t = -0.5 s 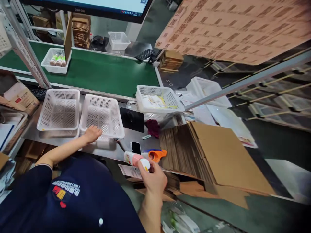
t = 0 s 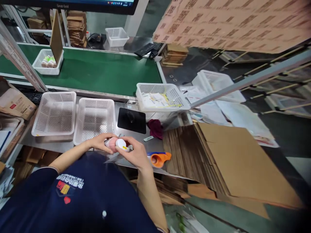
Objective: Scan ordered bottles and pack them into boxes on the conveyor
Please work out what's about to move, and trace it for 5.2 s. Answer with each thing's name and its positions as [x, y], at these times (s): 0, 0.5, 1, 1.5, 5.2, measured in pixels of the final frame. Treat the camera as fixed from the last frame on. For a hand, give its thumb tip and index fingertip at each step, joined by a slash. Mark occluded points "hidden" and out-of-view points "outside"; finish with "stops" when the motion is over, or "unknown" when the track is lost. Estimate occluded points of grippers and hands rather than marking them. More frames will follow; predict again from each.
pink bottle with white cap: [115, 144] [88, 126] [65, 124] hidden hidden
white order slip: [114, 158] [104, 143] [97, 132] [97, 132] hidden
gray barcode scanner: [121, 144] [121, 142] [121, 140] [122, 139] outside
left hand: [113, 156]/[118, 139] [91, 131]/[87, 123] [61, 120]/[63, 122] unknown

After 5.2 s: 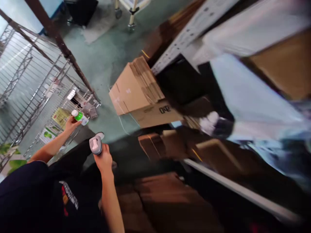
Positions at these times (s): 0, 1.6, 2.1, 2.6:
gray barcode scanner: [96, 145] hidden [108, 155] outside
green-labeled bottle: [80, 117] hidden hidden outside
pair of green and pink bottles: hidden hidden [72, 104] [177, 215]
left hand: [83, 120]/[77, 118] [59, 82]/[50, 77] [68, 98]/[64, 99] [182, 201]/[179, 193]

